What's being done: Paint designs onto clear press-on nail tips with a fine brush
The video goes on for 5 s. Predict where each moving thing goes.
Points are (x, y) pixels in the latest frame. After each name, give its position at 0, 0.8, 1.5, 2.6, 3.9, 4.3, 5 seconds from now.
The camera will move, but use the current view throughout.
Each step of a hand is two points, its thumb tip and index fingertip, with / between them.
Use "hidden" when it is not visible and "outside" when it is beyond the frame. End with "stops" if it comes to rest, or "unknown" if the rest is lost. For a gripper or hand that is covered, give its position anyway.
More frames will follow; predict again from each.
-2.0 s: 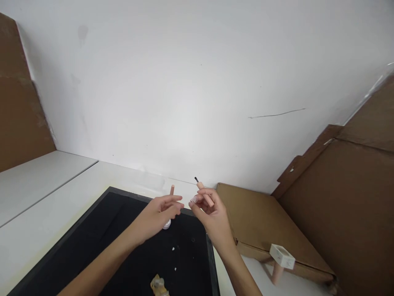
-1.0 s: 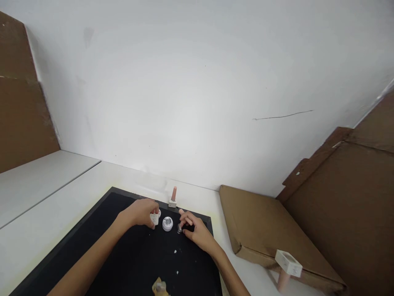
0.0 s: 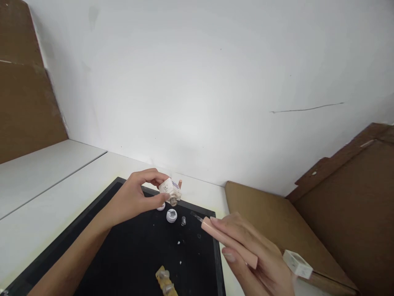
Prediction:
pink-handled polish brush: (227, 241) (211, 254) (211, 248) (232, 232) (212, 249) (212, 242) (226, 235)
left hand: (166, 191)/(172, 186) (169, 197)/(179, 186) (169, 197)/(180, 187) (169, 195)/(178, 180) (172, 199)/(178, 188) (171, 201)/(177, 189) (169, 191)/(177, 184)
right hand: (223, 243)/(205, 221) (203, 255)/(194, 233) (206, 260)/(194, 225) (231, 230)/(217, 224) (203, 247)/(198, 226) (201, 240)/(199, 222) (220, 231)/(209, 219)

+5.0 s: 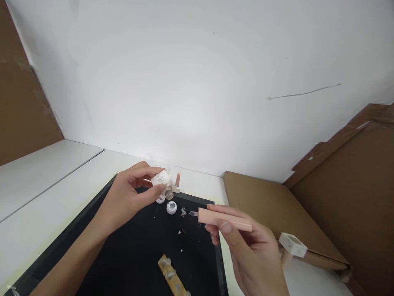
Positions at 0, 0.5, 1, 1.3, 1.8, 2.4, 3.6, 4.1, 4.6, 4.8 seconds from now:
pink-handled polish brush: (222, 220) (223, 219) (231, 223) (257, 229) (255, 226) (243, 219) (186, 203) (206, 208) (240, 220) (243, 217)
square white polish bottle: (163, 183) (161, 184) (161, 176) (165, 196) (162, 205) (160, 206) (160, 210) stops
clear nail tip on a small stand: (183, 211) (183, 211) (183, 211) (183, 211) (183, 211) (183, 211) (185, 215) (195, 223) (215, 234) (215, 228)
left hand: (164, 182)/(172, 174) (165, 182)/(170, 180) (163, 178)/(166, 173) (163, 198)/(169, 191) (158, 206)/(166, 201) (154, 209)/(163, 208) (146, 202)/(151, 199) (166, 208)/(168, 209) (214, 235)/(218, 246) (216, 226)/(217, 238)
right hand: (216, 217)/(205, 206) (222, 214)/(207, 209) (230, 218)/(214, 211) (259, 229)/(238, 218) (254, 222)/(235, 213) (239, 213)/(224, 206) (179, 215)/(178, 206) (197, 228)/(193, 217) (224, 241)/(222, 227) (229, 241)/(227, 222)

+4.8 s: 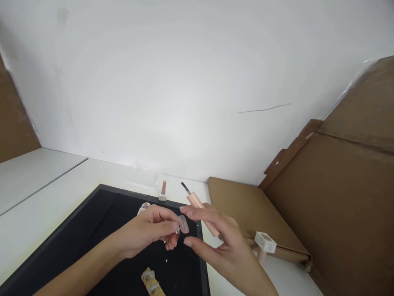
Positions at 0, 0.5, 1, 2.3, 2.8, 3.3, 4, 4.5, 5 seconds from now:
pink-handled polish brush: (202, 212) (200, 208) (180, 208) (186, 222) (183, 229) (182, 230) (187, 229) hidden hidden
clear nail tip on a small stand: (183, 224) (158, 209) (146, 198) (151, 203) (155, 208) (158, 211) (159, 217) (162, 221) (161, 217)
left hand: (182, 222)/(184, 234) (164, 210)/(162, 218) (150, 204)/(155, 207) (156, 206)/(159, 212) (159, 209)/(161, 213) (162, 213)/(163, 215) (159, 215)/(164, 218) stops
right hand: (191, 233)/(187, 217) (206, 220)/(188, 195) (191, 200)/(170, 198) (191, 228)/(175, 214) (183, 229)/(169, 216) (182, 232)/(167, 218) (188, 229)/(173, 219) unknown

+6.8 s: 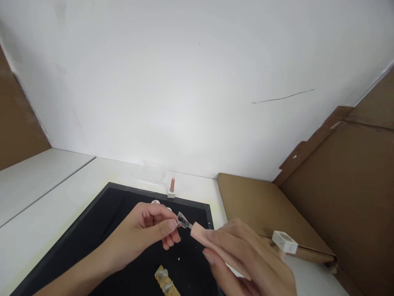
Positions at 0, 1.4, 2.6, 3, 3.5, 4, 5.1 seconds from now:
pink-handled polish brush: hidden (217, 249) (214, 249) (216, 256) (225, 259) (222, 256) (229, 261)

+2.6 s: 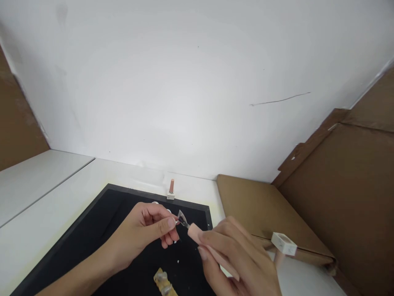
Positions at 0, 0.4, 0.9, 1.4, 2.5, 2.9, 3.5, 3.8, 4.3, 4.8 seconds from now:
pink-handled polish brush: (211, 249) (214, 256) (222, 259) (219, 256) (226, 261) (223, 263) (218, 264) (215, 265) (222, 248) (218, 259)
clear nail tip on a small stand: (182, 219) (182, 218) (181, 217) (182, 218) (181, 222) (180, 226) (180, 229) (180, 229) (178, 231) (178, 234)
left hand: (179, 217)/(180, 230) (180, 216)/(181, 228) (178, 216)/(180, 227) (178, 217)/(180, 227) (179, 222)/(181, 232) (179, 224)/(183, 230) (180, 226)/(184, 232) stops
right hand: (210, 241)/(195, 238) (211, 243)/(197, 243) (214, 243)/(203, 250) (213, 240)/(202, 250) (219, 248)/(205, 255) unknown

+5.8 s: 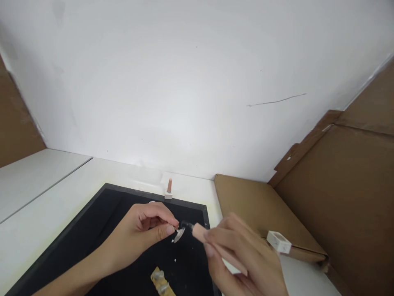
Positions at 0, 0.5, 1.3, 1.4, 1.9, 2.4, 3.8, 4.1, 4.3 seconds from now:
pink-handled polish brush: (217, 248) (215, 270) (216, 253) (223, 256) (211, 268) (227, 244) (213, 256) (217, 256) (223, 259)
clear nail tip on a small stand: (179, 235) (178, 234) (175, 233) (176, 232) (177, 229) (175, 223) (181, 223) stops
right hand: (213, 243)/(200, 251) (213, 248)/(201, 256) (213, 251)/(200, 258) (215, 249)/(202, 254) (211, 248)/(199, 254) (218, 238)/(208, 237) (211, 249)/(199, 257) (216, 245)/(204, 259) (218, 244)/(207, 258)

